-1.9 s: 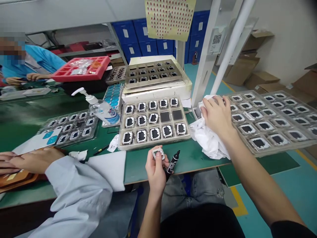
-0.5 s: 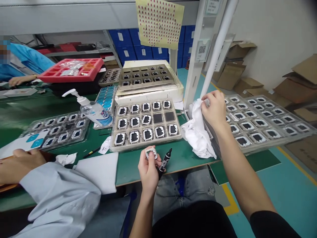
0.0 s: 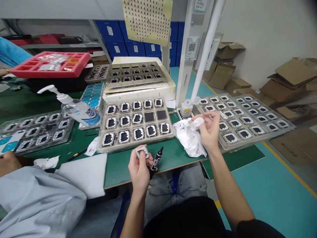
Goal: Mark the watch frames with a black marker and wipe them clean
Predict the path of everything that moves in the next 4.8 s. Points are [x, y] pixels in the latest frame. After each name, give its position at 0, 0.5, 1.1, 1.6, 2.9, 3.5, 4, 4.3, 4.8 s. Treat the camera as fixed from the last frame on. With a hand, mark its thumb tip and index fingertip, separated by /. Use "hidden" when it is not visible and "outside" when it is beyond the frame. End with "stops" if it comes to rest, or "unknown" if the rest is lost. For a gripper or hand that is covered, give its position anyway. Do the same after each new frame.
white cleaning cloth: [190, 137] [190, 138] [189, 140] [198, 140] [180, 134] [179, 136] stops
black marker: [156, 161] [155, 161] [156, 162] [156, 161] [177, 157] [181, 162] stops
silver watch frame: [142, 152] [142, 153] [143, 154] [143, 153] [164, 146] [169, 148] [171, 148] [170, 149] [168, 149]
left hand: [144, 149]/[146, 147] [145, 150]/[144, 148] [146, 150]/[145, 148] [146, 150]/[146, 147] [166, 142]/[169, 141] [170, 146]/[176, 146] [173, 146]/[178, 147] [176, 148]/[175, 154] [174, 147]/[174, 155]
right hand: [199, 120]/[204, 116] [204, 151]/[205, 151] [209, 158]/[206, 158] [223, 133]/[226, 134] [182, 140]/[181, 146] [181, 146]/[181, 152] [176, 145]/[179, 150] [175, 146]/[178, 150] [176, 147]/[177, 152]

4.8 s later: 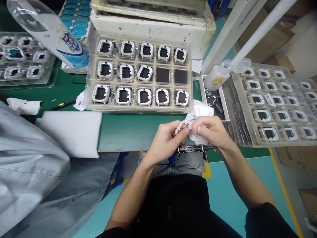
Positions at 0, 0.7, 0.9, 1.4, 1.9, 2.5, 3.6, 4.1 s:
white cleaning cloth: [199, 116] [199, 118] [198, 118] [199, 118] [201, 119] [202, 123] [203, 117] [202, 121]
left hand: [191, 128]/[187, 136] [193, 130]/[186, 140] [192, 129]/[186, 140] [193, 129]/[186, 138] [193, 129]/[188, 135] [193, 129]/[188, 136] [193, 130]/[193, 131] [189, 127]/[188, 127]
right hand: [194, 128]/[193, 134] [192, 126]/[199, 130] [193, 126]/[197, 131] [192, 126]/[194, 130] [195, 127]/[196, 133] [199, 122]/[202, 125] [193, 131]/[195, 129] [205, 120]/[207, 113]

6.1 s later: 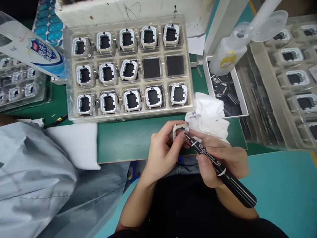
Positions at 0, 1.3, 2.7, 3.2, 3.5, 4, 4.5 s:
black marker: [220, 169] [224, 172] hidden [231, 162] [229, 161] [227, 158] [225, 159]
silver watch frame: [181, 132] [182, 133] [178, 130] [168, 104] [163, 92] [152, 67] [152, 67]
left hand: [187, 132]/[188, 126] [191, 131]/[193, 126] [189, 128]/[180, 130] [154, 48]/[150, 30] [150, 59]/[151, 58] [104, 31]/[108, 40] [97, 57]/[90, 48]
right hand: [195, 155]/[204, 150] [195, 156]/[209, 154] unknown

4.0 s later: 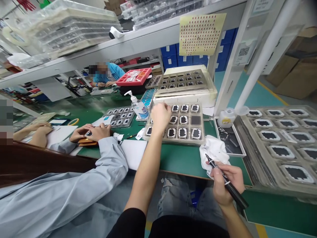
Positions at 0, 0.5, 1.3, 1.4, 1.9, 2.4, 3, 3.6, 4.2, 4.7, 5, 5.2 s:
black marker: [226, 181] [225, 182] [224, 175] [222, 177] [219, 172] [220, 175] [220, 175] [221, 175] [217, 178] [216, 178] stops
silver watch frame: hidden hidden [191, 152] [193, 153] [194, 153] [196, 155] stops
left hand: [167, 108]/[166, 109] [158, 114]/[156, 110] [202, 155]/[192, 149] [203, 154]/[195, 149] [202, 155]/[199, 153] [201, 156]/[200, 154] stops
right hand: [213, 168]/[219, 167] [212, 169]/[216, 167] [211, 165]/[216, 160] [207, 164]/[213, 161] [203, 161]/[208, 160] [203, 164]/[206, 165] [203, 164]/[206, 162] [204, 162]/[207, 163] [203, 162]/[205, 163] [201, 162]/[202, 162] stops

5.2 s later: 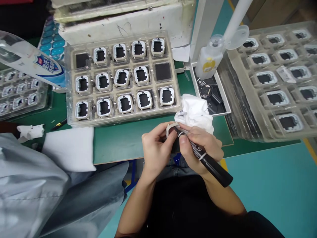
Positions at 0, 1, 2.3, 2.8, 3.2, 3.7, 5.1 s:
white cleaning cloth: [195, 113] [195, 121] [198, 119] [198, 119] [194, 119] stops
black marker: [203, 156] [245, 167] [270, 161] [252, 161] [236, 153] [240, 153] [243, 159]
silver watch frame: [172, 129] [172, 132] [209, 144] [202, 153] [199, 149] stops
left hand: [177, 128]/[179, 125] [183, 131]/[179, 126] [217, 148]/[226, 142] [207, 153]/[218, 149] [200, 149]/[210, 147] [205, 148]/[213, 143] [202, 149]/[210, 147]
right hand: [180, 138]/[181, 139] [215, 142]/[222, 137] [232, 141]/[253, 141] [226, 145]/[234, 139] [216, 137]/[222, 129] [218, 135]/[227, 128] [217, 140]/[228, 137]

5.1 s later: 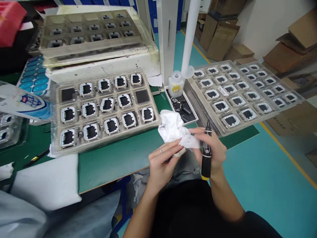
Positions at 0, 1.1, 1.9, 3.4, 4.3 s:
white cleaning cloth: [174, 128] hidden [168, 125] stops
black marker: [207, 151] hidden [188, 148] [187, 144] [188, 143]
silver watch frame: [179, 151] [162, 142] [158, 141] stops
left hand: [181, 151]/[186, 148] [171, 143]/[171, 140] [167, 138]/[168, 140] [169, 140]/[170, 144] [168, 140]/[169, 143]

